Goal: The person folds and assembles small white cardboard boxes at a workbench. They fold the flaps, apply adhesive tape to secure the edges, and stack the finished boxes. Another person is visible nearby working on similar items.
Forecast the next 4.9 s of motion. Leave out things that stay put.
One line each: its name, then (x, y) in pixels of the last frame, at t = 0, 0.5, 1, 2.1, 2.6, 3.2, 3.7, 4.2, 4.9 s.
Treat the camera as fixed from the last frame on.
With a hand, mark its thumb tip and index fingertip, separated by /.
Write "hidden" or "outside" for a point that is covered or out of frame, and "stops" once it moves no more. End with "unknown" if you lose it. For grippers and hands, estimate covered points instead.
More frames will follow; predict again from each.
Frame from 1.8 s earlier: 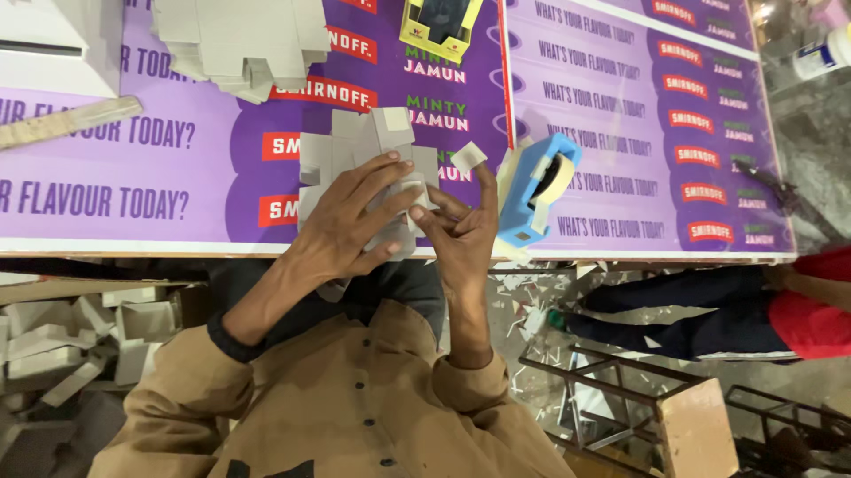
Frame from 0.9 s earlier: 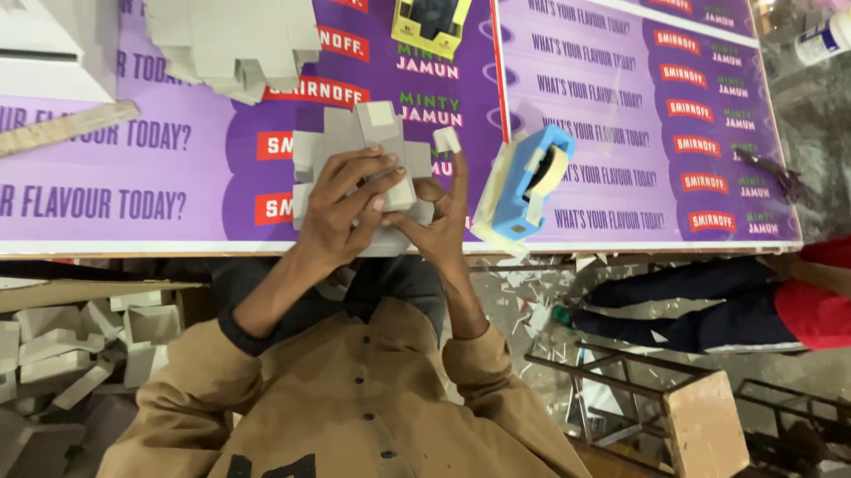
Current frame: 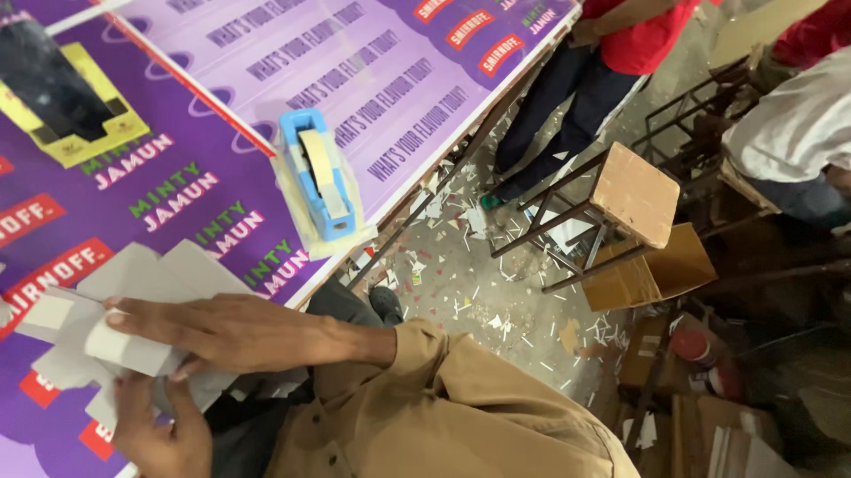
small white cardboard box: (106, 339) (103, 321) (111, 326) (136, 312) (142, 300) (141, 303) hidden hidden hidden
small white cardboard box: (173, 281) (173, 281) (173, 281) (173, 281) (173, 281) (173, 281) (173, 281) (214, 271) (235, 300)
piece of cream tape: hidden hidden (167, 384) (178, 329) hidden hidden hidden hidden hidden
left hand: (168, 374)/(147, 356) (141, 379)/(126, 376) (139, 368)/(128, 369) (202, 369)/(144, 348) (191, 341)/(159, 299) (160, 387)/(126, 378) (166, 394)/(112, 385) (138, 382)/(101, 358) (83, 394)/(115, 337)
right hand: (170, 392)/(111, 312) (174, 370)/(134, 302) (188, 377)/(178, 362) (176, 320)/(194, 253) (185, 331)/(194, 285) (203, 355)/(199, 276) (177, 442)/(150, 383) (214, 298)/(228, 234) (295, 376)/(244, 338)

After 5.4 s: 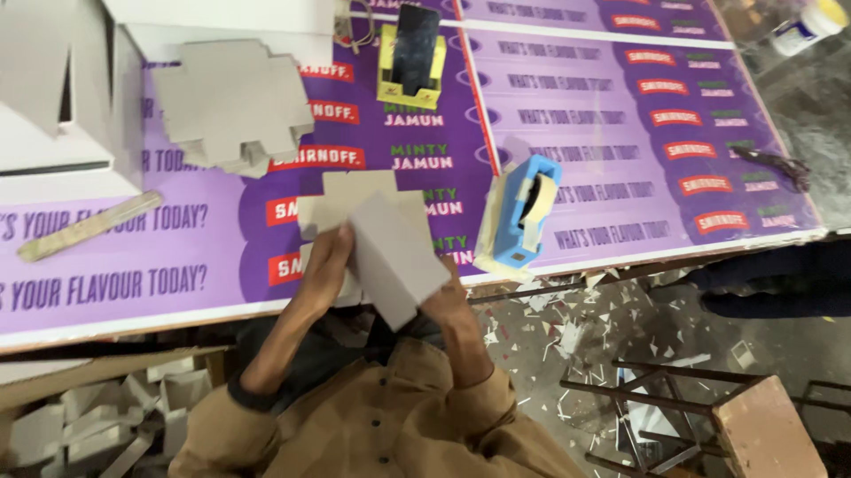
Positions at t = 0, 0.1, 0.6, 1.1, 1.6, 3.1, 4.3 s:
small white cardboard box: (392, 259) (385, 232) (381, 202) (381, 202) (376, 201) (362, 196) (378, 202)
piece of cream tape: hidden hidden hidden hidden hidden (578, 218) (437, 202)
left hand: (344, 225)/(359, 226) (349, 218)/(345, 186) (394, 247)/(398, 214) (391, 247)/(398, 226) (390, 248)/(396, 228) (384, 237)/(391, 224) (385, 251)/(388, 220)
right hand: (408, 277)/(398, 279) (409, 264)/(394, 249) (407, 237)/(397, 243) (402, 245)/(412, 230) (426, 258)/(444, 235) (520, 240)/(576, 224) (392, 244)/(441, 204)

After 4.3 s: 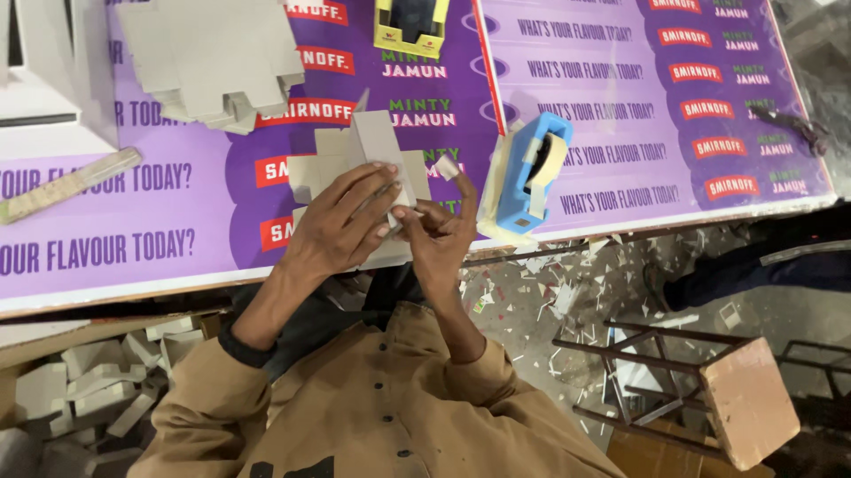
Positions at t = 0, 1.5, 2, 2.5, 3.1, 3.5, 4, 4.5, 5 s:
small white cardboard box: (380, 166) (388, 194) (342, 189) (323, 193) (344, 190) (364, 181) (386, 167) (389, 170) (379, 179)
piece of cream tape: (445, 167) hidden hidden hidden (368, 242) (380, 226) (400, 210) hidden hidden
left hand: (389, 220)/(393, 186) (383, 215)/(369, 187) (326, 219)/(317, 194) (298, 229)/(295, 214) (329, 242)/(324, 230) (360, 244)/(343, 222) (384, 236)/(378, 208) (404, 227)/(408, 202) (386, 225)/(398, 207)
right hand: (396, 212)/(450, 169) (384, 217)/(413, 166) (360, 237)/(371, 182) (362, 239)/(365, 199) (380, 244)/(388, 222) (393, 242)/(408, 218) (396, 208)/(426, 166) (406, 228)/(441, 183) (372, 246)/(412, 190)

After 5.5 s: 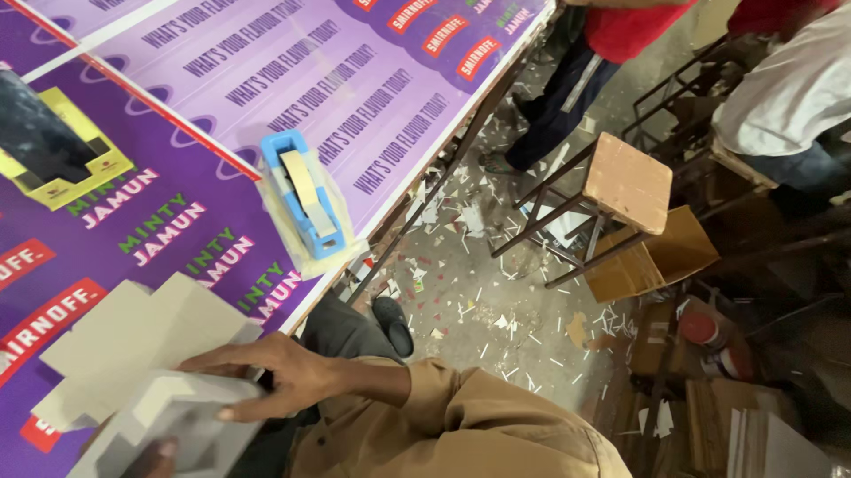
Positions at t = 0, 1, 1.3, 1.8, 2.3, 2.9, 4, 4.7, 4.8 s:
small white cardboard box: (170, 425) (98, 368) (70, 356) (67, 351) (93, 367) (87, 365) (81, 353) (87, 359) (86, 366)
piece of cream tape: hidden hidden hidden hidden (368, 225) (345, 170) (181, 281) (165, 305) (172, 316)
left hand: (161, 395)/(127, 383) (137, 409)/(127, 403) (138, 378)/(128, 381) (134, 380)/(125, 375) (132, 407)/(123, 403) (123, 399)/(112, 395) (146, 398)/(114, 389) (121, 416)/(111, 368) (109, 419)/(109, 371)
right hand: (220, 413)/(194, 365) (195, 371)/(173, 339) (326, 207)/(320, 191) (325, 209)/(328, 216) (357, 237)/(367, 226) (310, 217)/(347, 165) (189, 386)/(189, 273) (191, 378)/(177, 303) (182, 382)/(171, 304)

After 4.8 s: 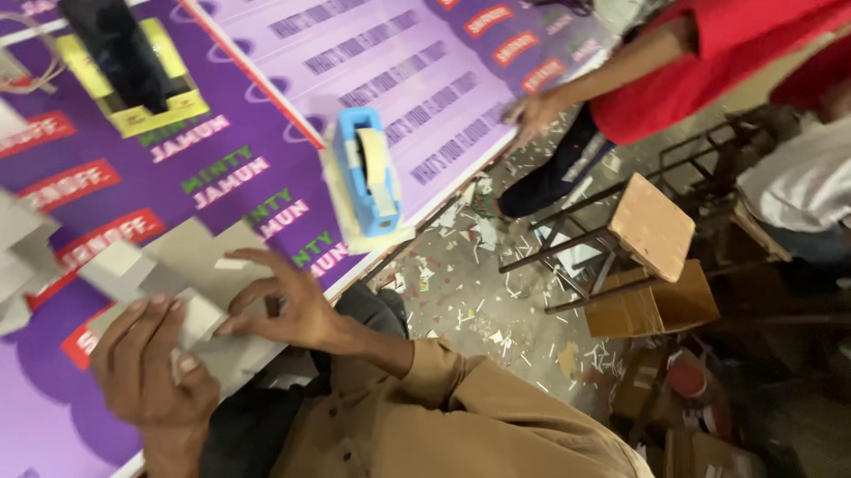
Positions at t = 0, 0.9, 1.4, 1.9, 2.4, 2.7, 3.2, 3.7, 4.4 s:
small white cardboard box: (153, 292) (141, 307) (136, 286) (144, 291) (164, 299) (161, 300) (185, 274) (192, 282) (177, 290)
piece of cream tape: (231, 262) (197, 237) (208, 273) (220, 310) (232, 348) (216, 328) (231, 304) hidden hidden
left hand: (176, 347)/(175, 301) (168, 360)/(89, 354) (186, 351)/(145, 330) (180, 354)/(172, 347) (192, 350)/(185, 351) (201, 363)/(188, 349) (250, 343)/(212, 321) (227, 335)/(216, 303) (232, 340)/(140, 321)
right hand: (230, 328)/(233, 251) (194, 285)/(207, 241) (184, 359)/(171, 302) (194, 362)/(187, 311) (247, 343)/(235, 322) (230, 342)/(222, 268) (233, 303)/(239, 238) (239, 319)/(244, 255) (208, 351)/(197, 273)

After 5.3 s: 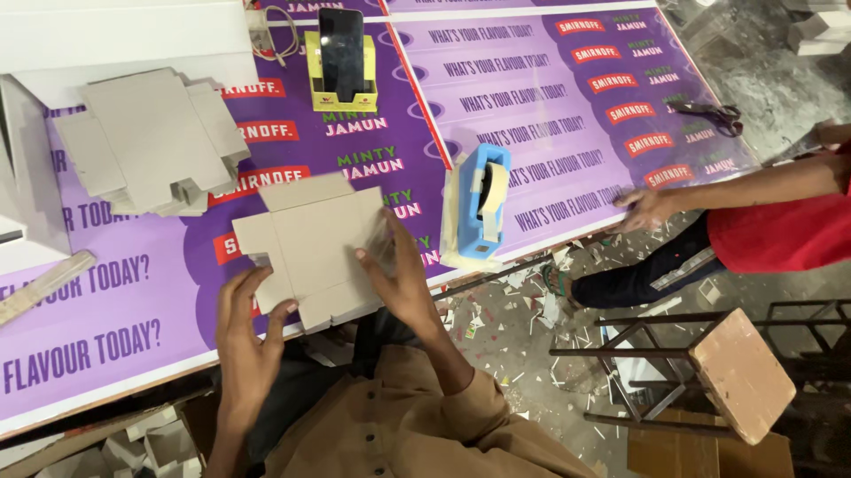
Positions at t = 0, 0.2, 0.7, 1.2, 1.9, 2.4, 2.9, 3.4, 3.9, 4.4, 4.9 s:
small white cardboard box: (319, 250) (319, 257) (280, 279) (291, 292) (293, 227) (300, 228) (282, 231) (285, 233) (284, 232) (288, 232) (290, 223)
piece of cream tape: hidden hidden hidden hidden hidden hidden hidden hidden (490, 240) (534, 204) hidden
left hand: (291, 301)/(267, 269) (294, 293)/(245, 258) (246, 282)/(269, 254) (273, 268)/(294, 249) (337, 269)/(342, 247) (335, 271)/(338, 255) (339, 268)/(340, 254) (332, 268)/(340, 252) (336, 267)/(339, 252) stops
right hand: (363, 253)/(392, 209) (376, 256)/(392, 224) (368, 360)/(355, 289) (353, 314)/(339, 306) (351, 262)/(344, 264) (345, 270)/(350, 257) (350, 269)/(351, 258) (504, 230)/(499, 224) (491, 251)/(494, 260) (489, 227)/(534, 205) (467, 275)/(513, 232)

